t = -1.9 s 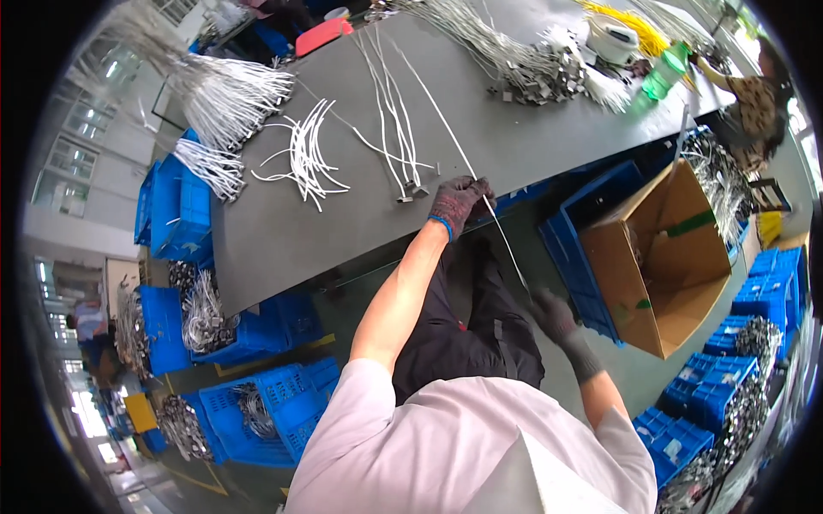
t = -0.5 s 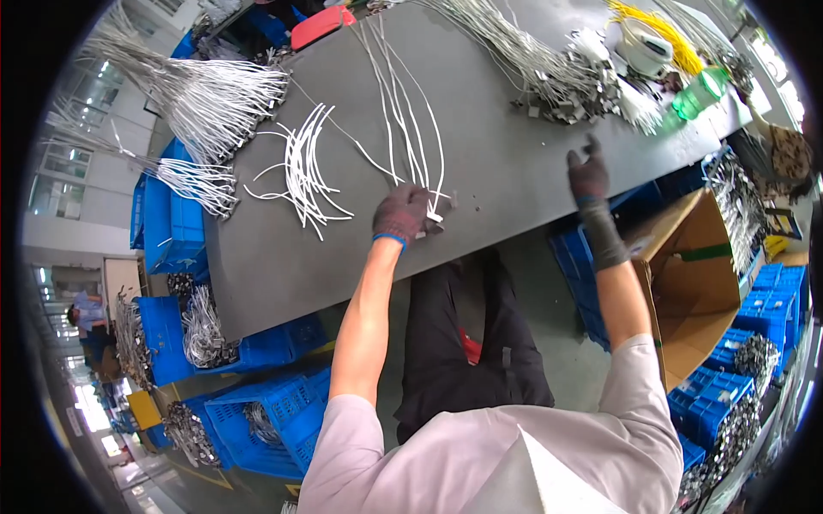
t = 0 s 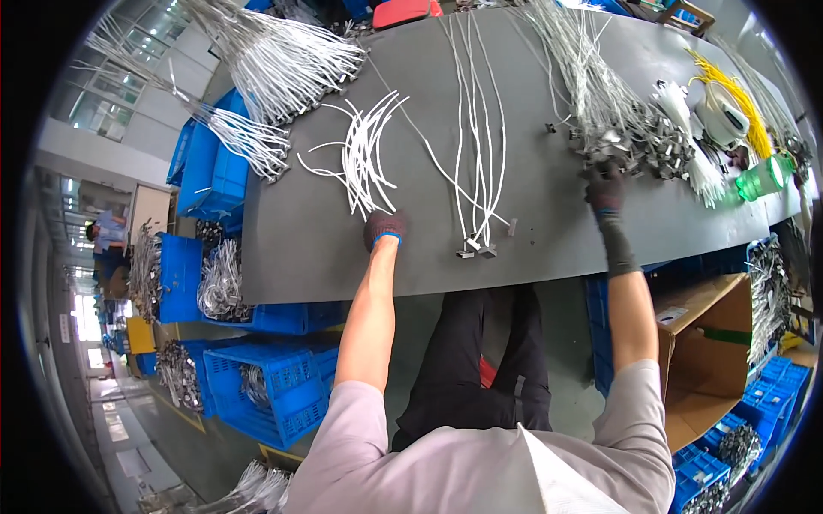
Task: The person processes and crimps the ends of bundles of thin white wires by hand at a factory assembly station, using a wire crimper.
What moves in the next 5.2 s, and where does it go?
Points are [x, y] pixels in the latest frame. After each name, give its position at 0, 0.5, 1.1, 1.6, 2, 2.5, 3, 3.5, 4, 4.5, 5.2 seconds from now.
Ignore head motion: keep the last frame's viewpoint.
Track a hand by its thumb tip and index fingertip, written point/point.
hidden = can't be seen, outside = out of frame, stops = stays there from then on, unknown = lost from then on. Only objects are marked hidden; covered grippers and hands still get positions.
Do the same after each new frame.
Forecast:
thin white wire with metal end piece: hidden [621, 163] [604, 311] [608, 326] [585, 377] [544, 360] [545, 279] [515, 279] [508, 259] [557, 246] [546, 215]
short white sleeve tube: hidden [401, 156] [429, 185] [459, 217] [572, 253] [466, 113] [543, 236] [515, 193] [490, 172] [557, 239] [548, 248]
left hand: [401, 209]/[380, 207] [402, 217]/[397, 218] [408, 211]/[402, 214] [491, 258]/[488, 251] [608, 302]/[607, 306] [539, 189]/[539, 191] [555, 268]/[553, 278] [528, 231]/[532, 236] [515, 193]/[520, 198] [557, 304]/[552, 308] [551, 309]/[549, 304]
right hand: [593, 163]/[598, 163] [614, 229]/[604, 229] [572, 455]/[574, 453] [552, 481]/[555, 477] [558, 495]/[559, 487] [573, 471]/[574, 463] [559, 379]/[562, 375] [521, 412]/[523, 378] [521, 409]/[519, 393] [550, 312]/[531, 312] [566, 290]/[535, 294]

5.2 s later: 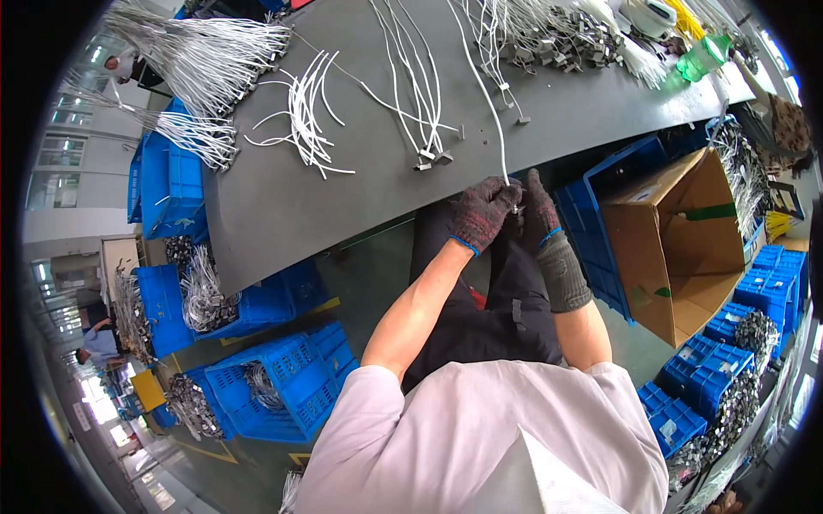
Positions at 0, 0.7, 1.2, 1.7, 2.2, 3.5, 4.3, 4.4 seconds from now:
thin white wire with metal end piece: [478, 77] [378, 63] stops
short white sleeve tube: [496, 125] [389, 119] stops
thin white wire with metal end piece: hidden [511, 63] [564, 193] [529, 211] [512, 207] [435, 60] hidden hidden
short white sleeve tube: hidden [331, 85] [463, 144] [394, 29] [470, 120] [454, 86] hidden hidden
left hand: [520, 188]/[517, 188] [340, 132]/[339, 136] [528, 182]/[530, 184] [462, 63]/[470, 65] [494, 164]/[495, 160] [473, 150]/[481, 154] [354, 184]/[349, 189] [352, 185]/[348, 189]
right hand: [530, 174]/[502, 187] [533, 139]/[532, 143] [580, 368]/[583, 366] [589, 385]/[589, 380] [592, 373]/[591, 368] [476, 167]/[482, 150] [534, 175]/[529, 167] [543, 190]/[538, 184]

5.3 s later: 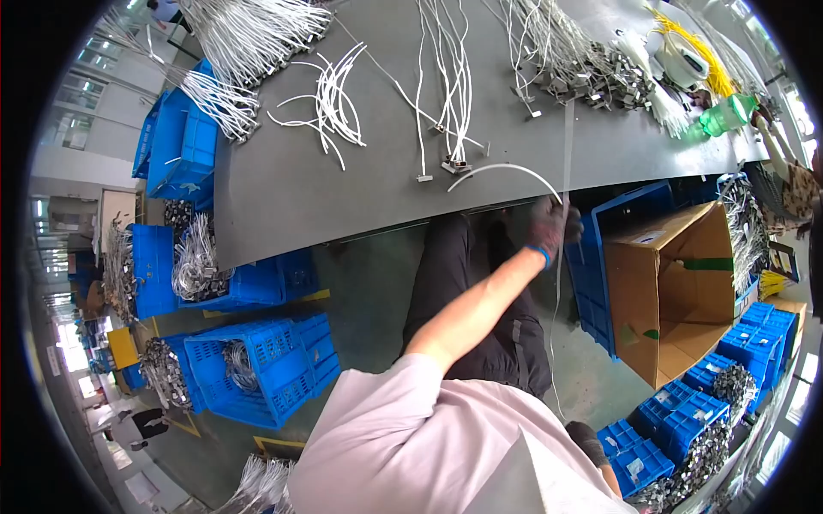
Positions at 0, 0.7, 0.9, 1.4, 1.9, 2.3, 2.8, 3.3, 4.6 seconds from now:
thin white wire with metal end piece: [559, 263] [524, 257] [515, 224] [506, 109] [459, 108] [434, 112] stops
short white sleeve tube: [508, 166] [359, 55] [464, 98] [509, 145] [483, 132] [463, 130] stops
thin white wire with metal end piece: hidden hidden hidden hidden hidden hidden [513, 50] [570, 169] [471, 266]
short white sleeve tube: hidden hidden hidden hidden hidden hidden [349, 115] [474, 168] [299, 113]
left hand: [564, 197]/[567, 201] [457, 87]/[457, 94] [504, 172]/[502, 173] [523, 187]/[526, 197] [516, 193]/[516, 193] [395, 126]/[390, 130] [362, 153]/[357, 157] [485, 204]/[489, 210] [384, 130]/[387, 134]
right hand: [569, 432]/[565, 427] [584, 401]/[580, 393] [582, 394]/[577, 388] [552, 243]/[542, 238] [536, 176]/[502, 185] [533, 134]/[545, 120] [526, 121]/[539, 116] [572, 294]/[573, 292] [587, 410]/[587, 407]

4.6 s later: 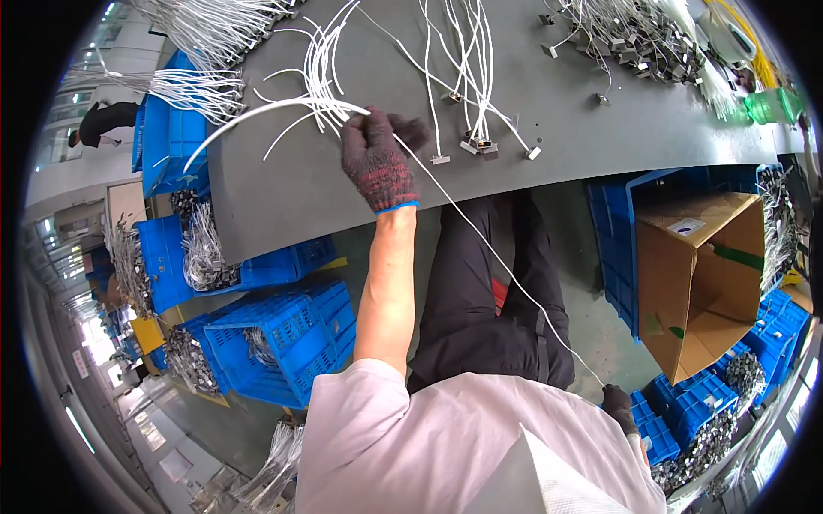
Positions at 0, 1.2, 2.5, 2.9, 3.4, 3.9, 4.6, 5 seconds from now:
thin white wire with metal end piece: [495, 254] [515, 98] hidden hidden hidden hidden hidden hidden
short white sleeve tube: [270, 107] [532, 130] hidden hidden hidden hidden hidden hidden
thin white wire with metal end piece: hidden hidden [607, 53] [551, 181] [563, 253] [556, 211] [573, 103] [506, 18]
short white sleeve tube: hidden hidden [363, 70] [413, 113] [473, 104] [483, 37] [574, 144] [513, 82]
left hand: [383, 113]/[388, 116] [561, 204]/[557, 208] [365, 140]/[359, 143] [472, 172]/[474, 170] [530, 137]/[532, 142] [525, 123]/[524, 122] [579, 212]/[575, 220] [521, 135]/[524, 141]
right hand: [605, 394]/[605, 391] [553, 235]/[566, 203] [606, 136]/[601, 136] [599, 356]/[598, 352] [596, 397]/[597, 394] [598, 382]/[598, 378] [567, 255]/[578, 220] [570, 140]/[563, 135]

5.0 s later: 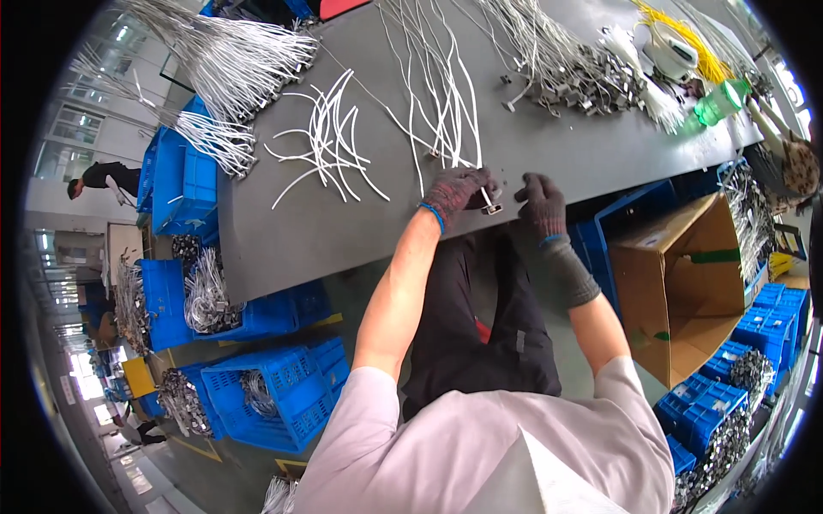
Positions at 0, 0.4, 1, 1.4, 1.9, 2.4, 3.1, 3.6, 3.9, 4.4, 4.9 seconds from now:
thin white wire with metal end piece: hidden [514, 49] [556, 217] [545, 258] [537, 258] [514, 179] [503, 178] [494, 130] [481, 132] hidden hidden
short white sleeve tube: hidden [354, 150] [426, 130] [482, 156] [401, 68] [502, 150] [487, 134] [518, 178] [502, 165] hidden hidden
left hand: [486, 177]/[489, 182] [380, 187]/[371, 198] [466, 197]/[469, 197] [532, 195]/[533, 194] [481, 124]/[481, 126] [536, 203]/[538, 213] [517, 183]/[518, 189] [547, 241]/[548, 246] [529, 220]/[524, 226] [400, 162]/[394, 171] [372, 168]/[367, 173]
right hand: [528, 177]/[523, 175] [513, 107]/[525, 109] [586, 381]/[588, 378] [579, 420]/[576, 413] [594, 407]/[593, 401] [557, 313]/[555, 306] [536, 296]/[530, 301] [561, 224]/[528, 229] [546, 211]/[524, 215] [546, 118]/[552, 113] [574, 241]/[574, 234]

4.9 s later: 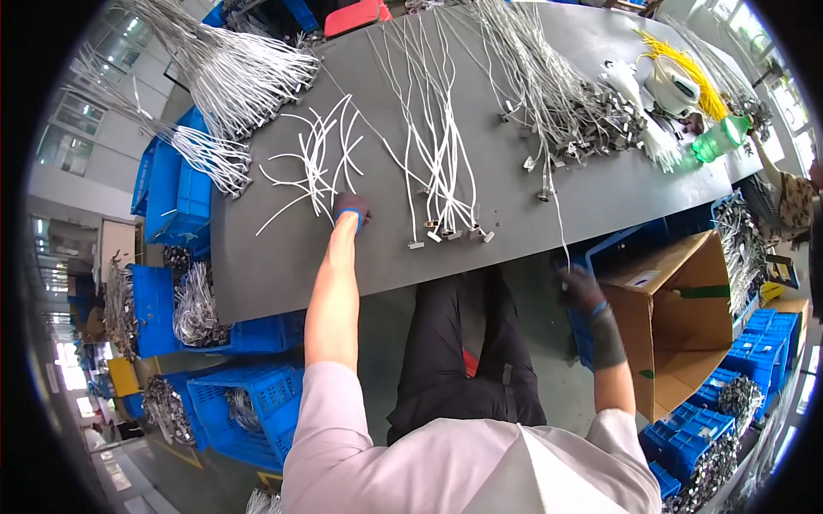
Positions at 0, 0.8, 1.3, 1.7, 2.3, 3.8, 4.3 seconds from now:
thin white wire with metal end piece: [550, 173] [553, 333] [524, 322] [522, 299] [479, 158] [473, 124] [473, 124]
short white sleeve tube: [343, 144] [492, 220] [429, 120] [487, 203] [496, 200] [485, 186] [485, 186]
thin white wire with metal end piece: hidden hidden hidden hidden hidden [556, 309] [534, 298]
left hand: [366, 199]/[360, 204] [549, 238]/[549, 242] [495, 191]/[493, 190] [521, 267]/[520, 274] [523, 271]/[514, 276] [555, 228]/[555, 235] [529, 258]/[530, 253]
right hand: [563, 282]/[564, 275] [552, 485]/[552, 482] [568, 450]/[565, 445] [562, 427]/[562, 425] [506, 277]/[529, 247] [544, 471]/[544, 466] [559, 446]/[555, 441]

